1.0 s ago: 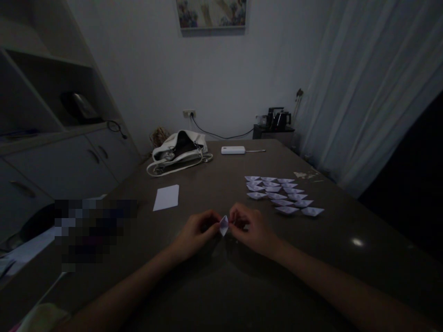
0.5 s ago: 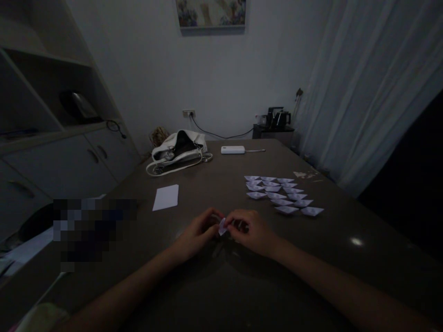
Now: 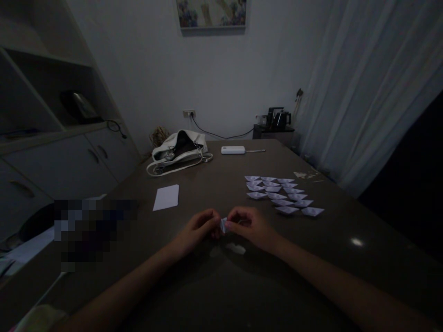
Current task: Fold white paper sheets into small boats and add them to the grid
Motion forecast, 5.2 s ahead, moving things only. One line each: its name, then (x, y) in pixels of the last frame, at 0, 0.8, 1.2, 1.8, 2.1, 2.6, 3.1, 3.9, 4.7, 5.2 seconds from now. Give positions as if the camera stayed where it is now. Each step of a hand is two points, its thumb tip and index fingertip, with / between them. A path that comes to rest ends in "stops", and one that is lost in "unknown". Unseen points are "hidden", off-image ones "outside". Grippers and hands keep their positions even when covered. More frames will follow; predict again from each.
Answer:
left hand: (222, 217)/(221, 227) (226, 224)/(226, 220) (227, 227)/(225, 226) (224, 223)/(220, 228) (224, 221)/(222, 227) (224, 221)/(221, 227) (223, 222)/(219, 228) (223, 222)/(221, 225) (223, 225)/(223, 227) (218, 215)/(218, 216)
right hand: (224, 225)/(227, 226) (224, 230)/(231, 222) (222, 232)/(229, 224) (219, 234)/(224, 240) (219, 241)/(223, 246) (225, 225)/(234, 234) (222, 233)/(225, 238) (225, 224)/(226, 226) (227, 224)/(228, 227) (231, 218)/(233, 219)

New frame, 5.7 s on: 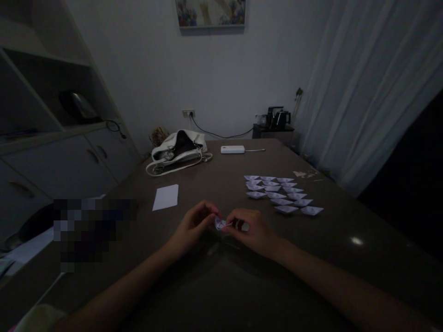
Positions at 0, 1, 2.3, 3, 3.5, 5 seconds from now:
left hand: (217, 215)/(218, 215) (219, 234)/(213, 233) (220, 228)/(220, 224) (222, 227)/(223, 227) (222, 226)/(220, 230) (219, 214)/(217, 231)
right hand: (223, 230)/(226, 228) (227, 232)/(231, 234) (226, 229)/(231, 227) (224, 227)/(226, 227) (225, 225)/(229, 229) (227, 217)/(231, 228)

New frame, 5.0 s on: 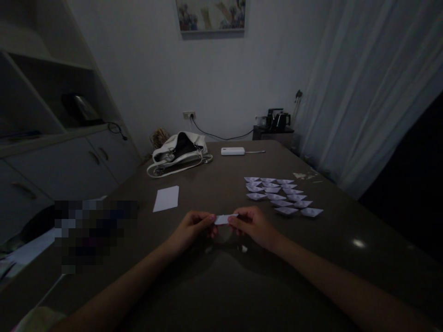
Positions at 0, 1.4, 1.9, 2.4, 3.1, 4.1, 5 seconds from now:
folded white paper boat: (224, 219) (225, 224) (227, 225) (229, 224) (224, 226) (222, 228) (223, 230)
left hand: (218, 215)/(217, 232) (223, 229)/(219, 235) (223, 231)/(218, 236) (222, 226)/(225, 227) (224, 230)/(225, 226) (223, 229)/(221, 230) (223, 228)/(224, 232)
right hand: (227, 218)/(231, 229) (227, 226)/(228, 229) (226, 227)/(228, 229) (225, 229)/(224, 228) (223, 228)/(223, 223) (224, 231)/(224, 228) (224, 231)/(224, 228)

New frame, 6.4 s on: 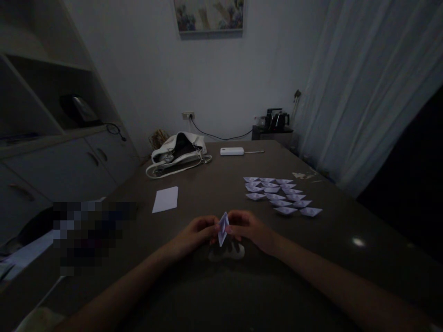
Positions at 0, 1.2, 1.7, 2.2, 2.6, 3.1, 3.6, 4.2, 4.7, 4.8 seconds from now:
folded white paper boat: (223, 229) (222, 231) (222, 230) (221, 230) (222, 230) (221, 227) (222, 226) (223, 229) (219, 238) (218, 239)
left hand: (222, 227)/(222, 234) (223, 229)/(222, 233) (223, 228)/(222, 233) (222, 228)/(223, 232) (221, 226)/(221, 232) (220, 221)/(217, 229) (221, 222)/(218, 230) (223, 229)/(221, 235) (224, 233)/(223, 240) (225, 237)/(225, 241)

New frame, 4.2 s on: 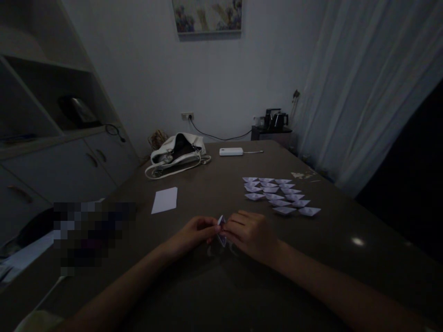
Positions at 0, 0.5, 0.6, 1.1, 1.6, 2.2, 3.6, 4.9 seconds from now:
folded white paper boat: (221, 230) (218, 238) (217, 239) (219, 231) (222, 229) (221, 230) (230, 225) (258, 201)
right hand: (222, 232)/(225, 233) (224, 223)/(223, 225) (224, 223)/(222, 224) (221, 233)/(221, 230) (223, 230)/(221, 230) (224, 227)/(222, 227) (241, 212)/(241, 214) (267, 197)/(271, 198)

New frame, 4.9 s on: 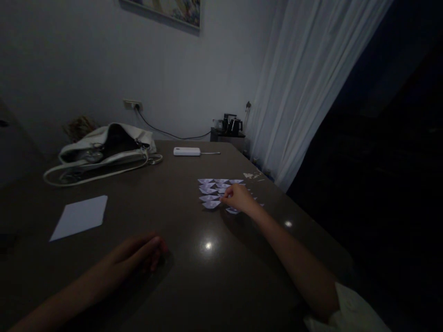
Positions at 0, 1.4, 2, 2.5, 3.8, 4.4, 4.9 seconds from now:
flat white paper sheet: (82, 217) (82, 217) (82, 217) (82, 217) (77, 219) (76, 220) (160, 227)
left hand: (167, 240)/(168, 253) (164, 238)/(167, 255) (165, 238)/(167, 256) (155, 235)/(152, 248) (70, 228)/(80, 224) (68, 223)/(83, 216) (137, 238)/(156, 225)
right hand: (221, 199)/(224, 200) (229, 190)/(227, 187) (232, 190)/(230, 191) (237, 180)/(232, 177) (223, 190)/(219, 187) (221, 191)/(218, 188) (179, 237)/(167, 214)

